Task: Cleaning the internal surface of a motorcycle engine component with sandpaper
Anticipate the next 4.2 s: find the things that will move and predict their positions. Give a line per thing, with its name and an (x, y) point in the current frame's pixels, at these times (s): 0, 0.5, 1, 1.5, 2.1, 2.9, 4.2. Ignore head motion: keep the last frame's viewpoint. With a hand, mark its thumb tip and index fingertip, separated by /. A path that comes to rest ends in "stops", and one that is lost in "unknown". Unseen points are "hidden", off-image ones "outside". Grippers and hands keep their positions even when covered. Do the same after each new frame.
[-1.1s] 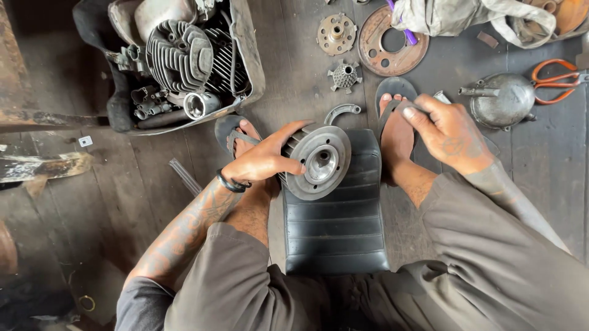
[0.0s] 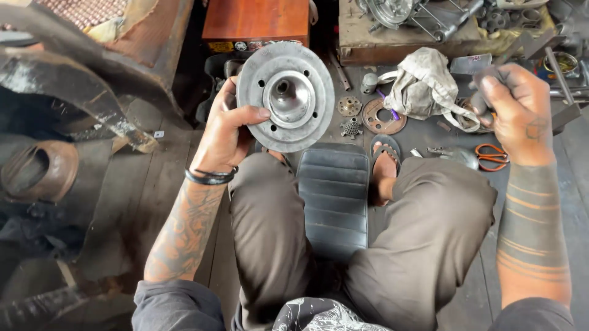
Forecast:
round finned metal cylinder head: (286, 97) (290, 178) (313, 146) (327, 146) (321, 140) (324, 131) (327, 126)
small dark piece of sandpaper: (484, 85) (362, 132) (344, 100) (366, 97) (349, 91) (342, 93) (337, 120)
left hand: (265, 114)/(256, 81) (283, 208)/(254, 175) (304, 165)/(284, 146) (310, 163)/(295, 149) (316, 152)/(299, 145) (279, 136)/(301, 114) (309, 141)/(321, 120)
right hand: (483, 80)/(477, 86) (359, 137)/(357, 137) (337, 102)/(338, 109) (366, 106)/(363, 102) (354, 93)/(351, 85) (340, 96)/(337, 96) (337, 124)/(342, 115)

